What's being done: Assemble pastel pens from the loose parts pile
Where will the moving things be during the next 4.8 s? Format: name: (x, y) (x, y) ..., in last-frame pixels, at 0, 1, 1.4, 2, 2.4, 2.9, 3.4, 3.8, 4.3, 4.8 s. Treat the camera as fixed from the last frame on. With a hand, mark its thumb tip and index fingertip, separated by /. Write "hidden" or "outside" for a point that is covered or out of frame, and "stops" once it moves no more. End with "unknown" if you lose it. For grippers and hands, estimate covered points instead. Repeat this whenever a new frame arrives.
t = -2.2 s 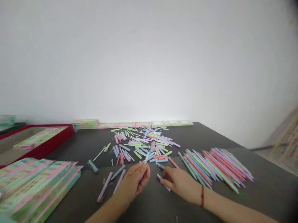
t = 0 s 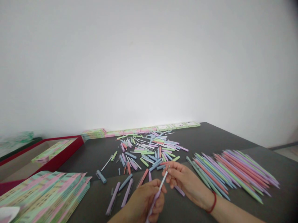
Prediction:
purple pen barrel with white refill: (156, 198) (155, 193) (155, 192) (149, 201) (150, 206) (149, 203) (149, 202) (148, 187) (149, 186) (149, 185)
purple pen barrel with tapered tip: (180, 190) (175, 186) (174, 185) (155, 206) (155, 210) (174, 179) (203, 176) (198, 184) (151, 176) (151, 176)
right hand: (167, 170)/(165, 172) (163, 182)/(163, 181) (180, 188)/(181, 186) (158, 218)/(161, 222) (162, 218)/(162, 221) (168, 189)/(166, 193) (167, 187)/(163, 190) (201, 182)/(195, 182) (168, 171)/(165, 169) (169, 146)/(170, 144)

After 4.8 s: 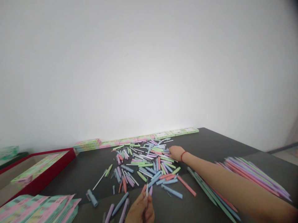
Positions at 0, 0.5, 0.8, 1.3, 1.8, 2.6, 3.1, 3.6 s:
purple pen barrel with white refill: (147, 206) (148, 204) (150, 214) (151, 220) (150, 215) outside outside outside
purple pen upper barrel: hidden (164, 149) (158, 171) (159, 172) (155, 187) (156, 214) (155, 218) (156, 220)
right hand: (169, 156)/(169, 153) (163, 154)/(165, 156) (157, 168)/(160, 171) (159, 170)/(162, 172) (157, 187)/(156, 185) (155, 220)/outside outside outside

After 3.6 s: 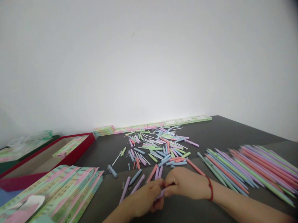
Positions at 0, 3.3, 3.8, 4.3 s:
purple pen barrel with white refill: (159, 196) (176, 183) stops
purple pen upper barrel: (166, 190) (164, 180) (161, 175) (159, 170)
right hand: (164, 197)/(174, 199) (181, 188)/(173, 183) (177, 185)/(169, 178) (174, 186)/(170, 187)

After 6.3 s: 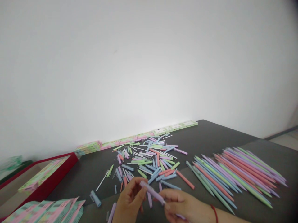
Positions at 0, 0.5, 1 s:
purple pen upper barrel: (152, 192) (149, 191) (144, 186)
left hand: (148, 185)/(148, 184) (145, 183)/(146, 179) (140, 185)/(138, 186)
right hand: (164, 209)/(157, 207) (164, 216)/(152, 206) (170, 213)/(162, 215)

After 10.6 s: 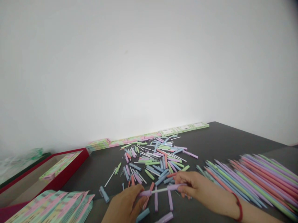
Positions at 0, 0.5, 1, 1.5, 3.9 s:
purple pen barrel with white refill: (175, 186) (165, 205) (168, 208) (172, 204) (218, 199)
purple pen upper barrel: (144, 194) (152, 205) (156, 210) (158, 207) (204, 187)
left hand: (144, 197)/(146, 201) (152, 210)/(153, 212) (155, 216)/(158, 214) (156, 212)/(160, 211) (121, 198)/(121, 207)
right hand: (179, 189)/(180, 194) (172, 206)/(177, 215) (175, 209)/(176, 213) (174, 207)/(176, 208) (230, 211)/(232, 215)

